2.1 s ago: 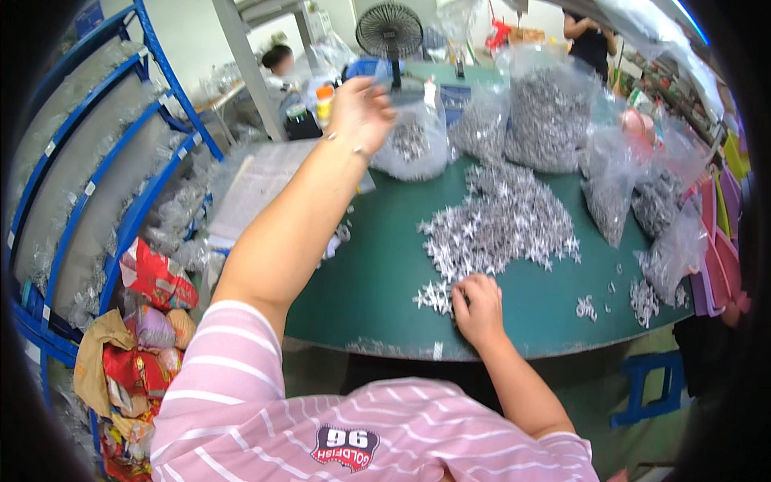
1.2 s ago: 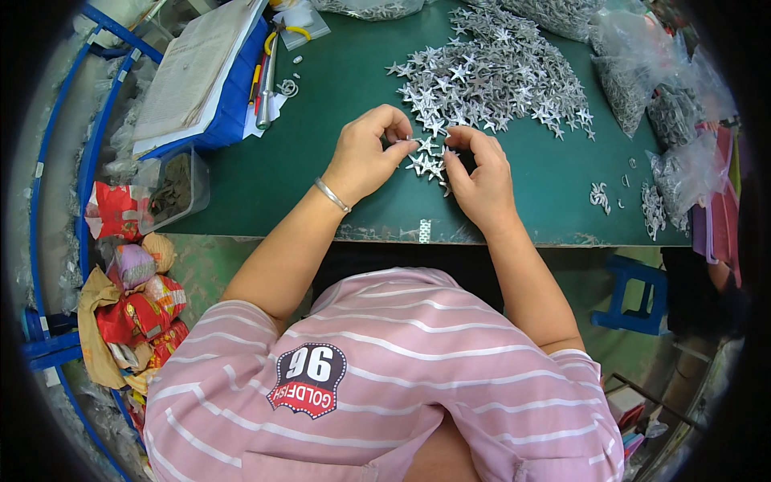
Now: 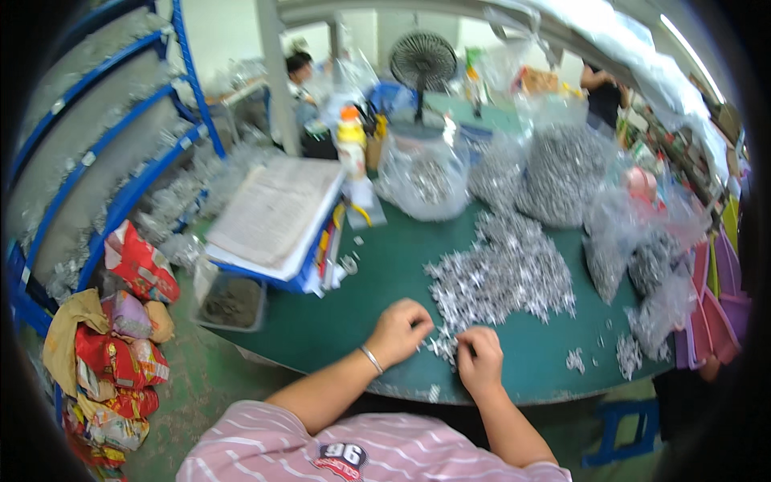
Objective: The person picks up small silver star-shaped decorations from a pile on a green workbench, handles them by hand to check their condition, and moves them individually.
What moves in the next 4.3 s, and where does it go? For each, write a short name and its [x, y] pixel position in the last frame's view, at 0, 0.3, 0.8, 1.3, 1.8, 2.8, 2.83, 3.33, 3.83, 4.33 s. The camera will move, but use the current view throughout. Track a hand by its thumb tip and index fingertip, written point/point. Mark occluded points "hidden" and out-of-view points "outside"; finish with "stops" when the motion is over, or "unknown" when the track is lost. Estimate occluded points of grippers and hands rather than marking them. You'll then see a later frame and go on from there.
silver star: hidden hidden hidden hidden hidden [450, 330] [450, 330] [450, 330] [464, 340] [467, 338]
left hand: [431, 325]/[427, 321] [437, 318]/[431, 316] [432, 319]/[427, 315] [422, 322]/[419, 320] [427, 321]/[422, 319] [429, 323]/[431, 318] [429, 322]/[431, 317] [431, 314]/[431, 311] [438, 309]/[442, 305] [428, 345]/[429, 336]
right hand: [466, 340]/[465, 338] [462, 249]/[458, 236] outside [507, 261]/[499, 232] unknown

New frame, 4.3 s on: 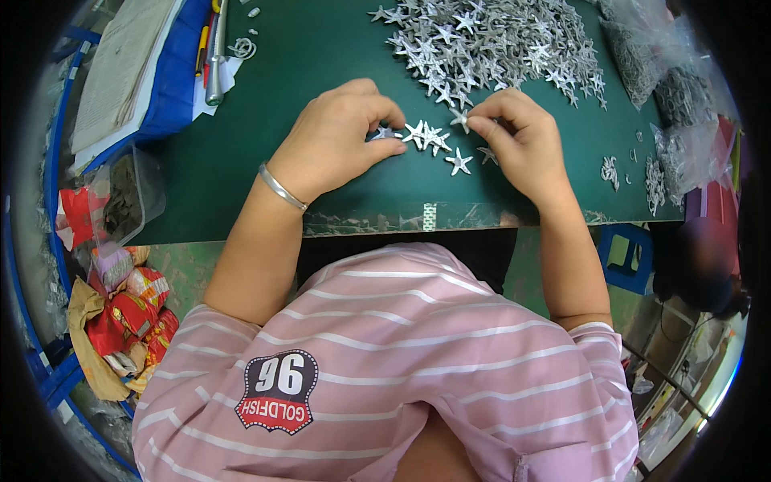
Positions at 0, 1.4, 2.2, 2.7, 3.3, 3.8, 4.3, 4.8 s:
handful of silver stars: hidden [379, 131] [358, 91] [395, 107] hidden outside [410, 145] [406, 99]
small bunch of silver stars: hidden hidden hidden hidden hidden hidden [576, 168] [555, 134]
silver star: hidden [471, 135] [457, 139] [483, 147] hidden hidden hidden hidden
left hand: [396, 137]/[395, 121] [415, 141]/[414, 129] [396, 90]/[391, 91] [422, 110]/[414, 106] unknown
right hand: [480, 118]/[480, 117] [476, 98]/[476, 89] [470, 151]/[469, 139] [486, 127]/[485, 128] [533, 103]/[520, 102] [508, 150]/[508, 141] [579, 139]/[564, 132] [539, 102]/[530, 96]

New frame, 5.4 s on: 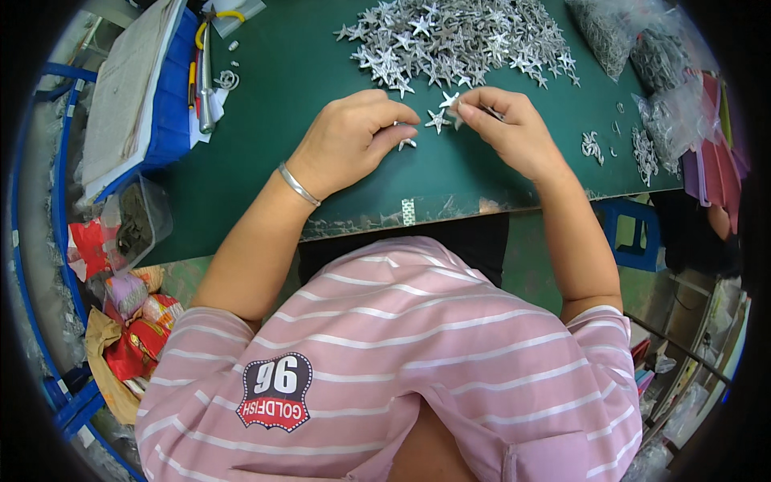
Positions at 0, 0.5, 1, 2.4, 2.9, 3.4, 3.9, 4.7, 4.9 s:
handful of silver stars: [359, 106] [341, 105] hidden [378, 111] [381, 107] [384, 104] [387, 101] [402, 106] [355, 29]
small bunch of silver stars: [494, 114] [483, 137] [466, 128] [528, 147] [518, 92] hidden hidden hidden hidden
silver star: [405, 141] [390, 123] [390, 131] hidden hidden hidden hidden hidden hidden
silver star: [451, 101] [450, 101] [450, 101] [450, 101] [439, 115] hidden hidden hidden hidden
left hand: [406, 134]/[408, 124] [346, 71]/[358, 79] [392, 139]/[385, 117] [412, 115]/[406, 110] [445, 125]/[435, 110] [441, 108]/[444, 108] [394, 68]/[403, 69] [399, 68]/[421, 78] outside
right hand: [457, 118]/[453, 113] [455, 131]/[458, 126] [442, 129]/[446, 115] [496, 148]/[500, 143] [485, 83]/[488, 77] [484, 99]/[487, 92] [473, 119]/[480, 106] [445, 91]/[441, 78] [477, 111]/[479, 103]

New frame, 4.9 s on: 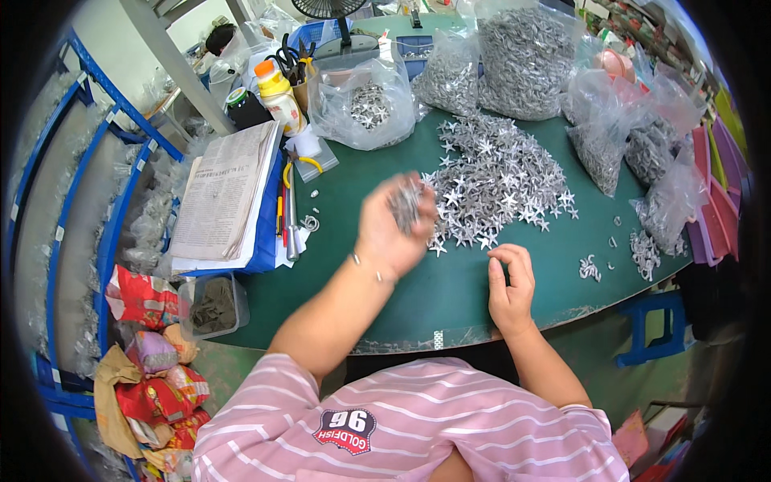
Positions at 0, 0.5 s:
handful of silver stars: [406, 206] [374, 91]
left hand: [401, 179]/[411, 179] [381, 112]/[371, 103]

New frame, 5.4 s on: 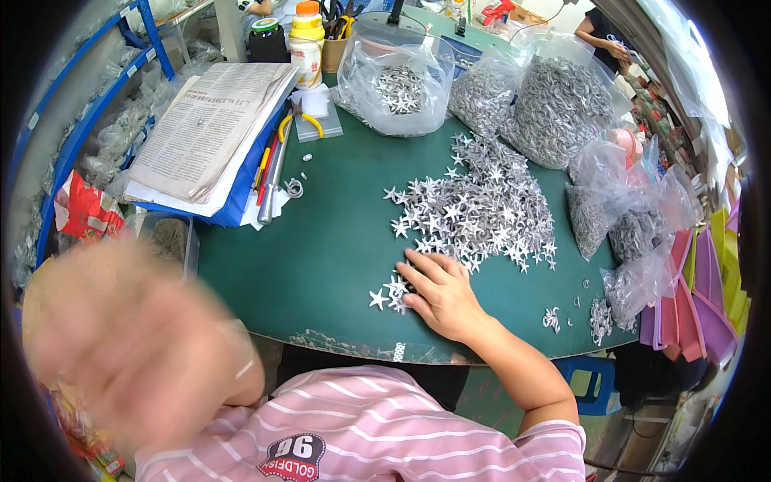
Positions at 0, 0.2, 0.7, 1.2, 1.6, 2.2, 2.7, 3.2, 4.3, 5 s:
left hand: [194, 237]/[177, 230] [389, 237]/[395, 213] [388, 237]/[390, 229] [381, 241]/[386, 234] [393, 251]/[390, 240] [395, 250]/[398, 245] [404, 249]/[402, 242] [400, 249]/[398, 250] [390, 237]/[387, 230] [388, 267]/[393, 257]
right hand: [408, 299]/[404, 271] [426, 299]/[423, 277] [423, 229]/[419, 218] [433, 262]/[438, 247] [412, 299]/[424, 270] [424, 245]/[428, 244] [382, 102]/[369, 75] outside [443, 277]/[443, 269] [469, 243]/[467, 237]

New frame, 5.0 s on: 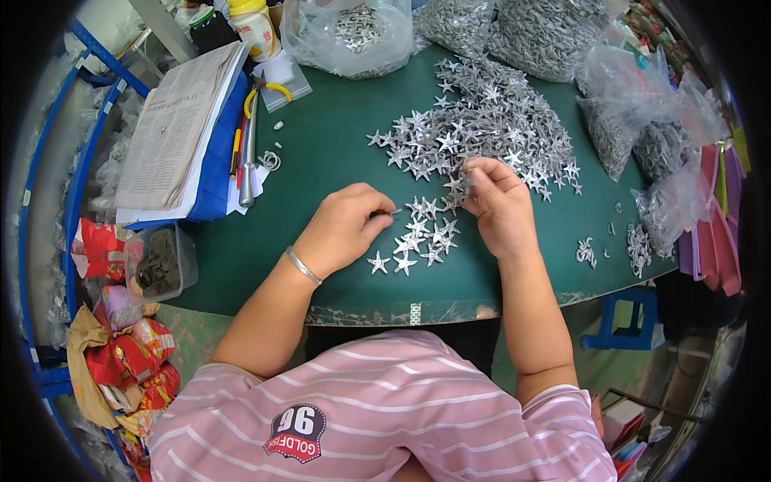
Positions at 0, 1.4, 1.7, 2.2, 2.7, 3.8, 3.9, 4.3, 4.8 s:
few silver stars: hidden [374, 189] [379, 184] [387, 174] hidden [368, 186] [365, 169] [370, 175] [376, 183]
left hand: [386, 220]/[389, 209] [400, 194]/[396, 184] [414, 203]/[409, 193] [403, 188]/[406, 175] [409, 212]/[400, 198] [386, 155]/[385, 160] [396, 168]/[392, 170] [421, 206]/[414, 199] [412, 195]/[404, 186]
right hand: [470, 175]/[467, 168] [470, 179]/[470, 186] [454, 198]/[461, 188] [461, 181]/[461, 174] [458, 183]/[458, 183] [437, 206]/[440, 195] [446, 195]/[448, 189] [451, 208]/[457, 202] [446, 208]/[454, 199]

